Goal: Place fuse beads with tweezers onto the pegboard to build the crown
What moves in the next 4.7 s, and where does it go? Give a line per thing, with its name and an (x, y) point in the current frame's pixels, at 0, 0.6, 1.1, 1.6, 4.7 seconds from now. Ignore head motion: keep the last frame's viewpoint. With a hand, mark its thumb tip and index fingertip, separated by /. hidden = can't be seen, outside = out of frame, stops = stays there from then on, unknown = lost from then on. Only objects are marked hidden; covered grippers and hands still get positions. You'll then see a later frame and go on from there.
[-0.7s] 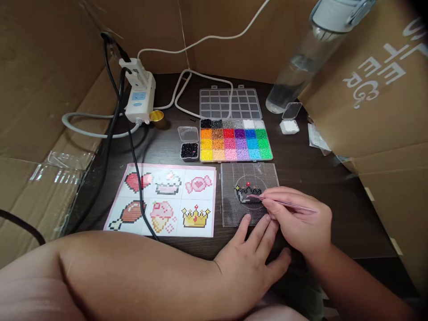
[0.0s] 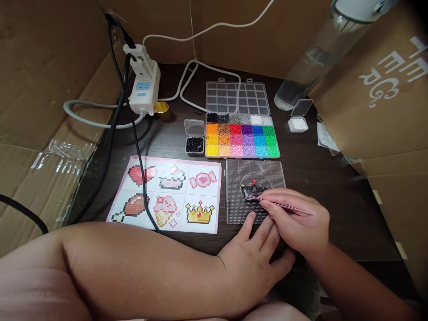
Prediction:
pink tweezers: (284, 205) (286, 208) (285, 205) (282, 204) (288, 109)
right hand: (265, 200)/(260, 204) (263, 203)/(260, 206) (264, 202)/(260, 205) (264, 201)/(259, 203) (275, 107)/(271, 110)

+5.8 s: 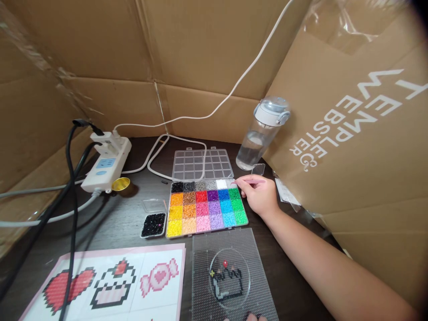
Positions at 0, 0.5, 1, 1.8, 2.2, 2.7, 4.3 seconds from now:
pink tweezers: (250, 181) (250, 181) (265, 189) (259, 308) (261, 307) (260, 307) hidden
right hand: (237, 180)/(236, 183) (237, 180)/(236, 183) (248, 187)/(245, 189) (242, 298)/(235, 311) stops

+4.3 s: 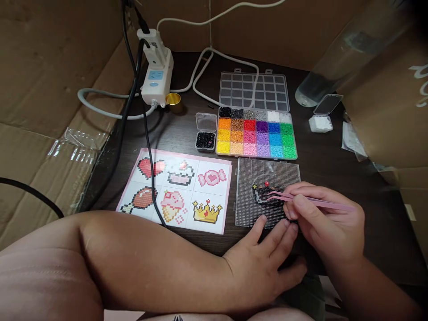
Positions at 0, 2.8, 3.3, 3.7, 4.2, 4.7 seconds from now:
pink tweezers: hidden (310, 113) (315, 115) (336, 137) (304, 205) (300, 209)

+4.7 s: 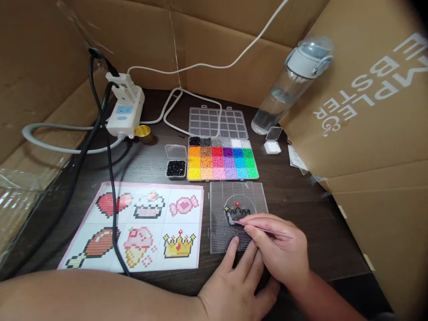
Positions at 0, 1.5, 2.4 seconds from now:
left hand: (272, 301)/(282, 276) (268, 310)/(280, 278) (266, 310)/(281, 276)

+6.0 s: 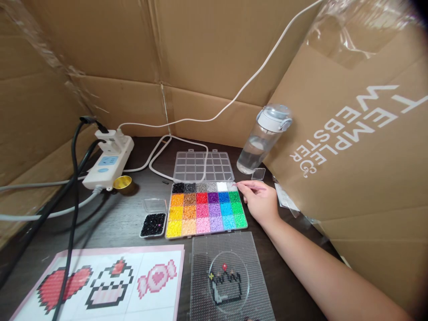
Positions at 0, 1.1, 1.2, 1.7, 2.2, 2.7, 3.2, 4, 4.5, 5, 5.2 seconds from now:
pink tweezers: (251, 186) (271, 222) (275, 259) outside outside stops
right hand: (239, 184)/(238, 185) (254, 220)/(251, 216) (257, 252)/(252, 251) (246, 314)/outside (244, 313)/outside (243, 312)/outside (244, 311)/(235, 318) (244, 313)/outside stops

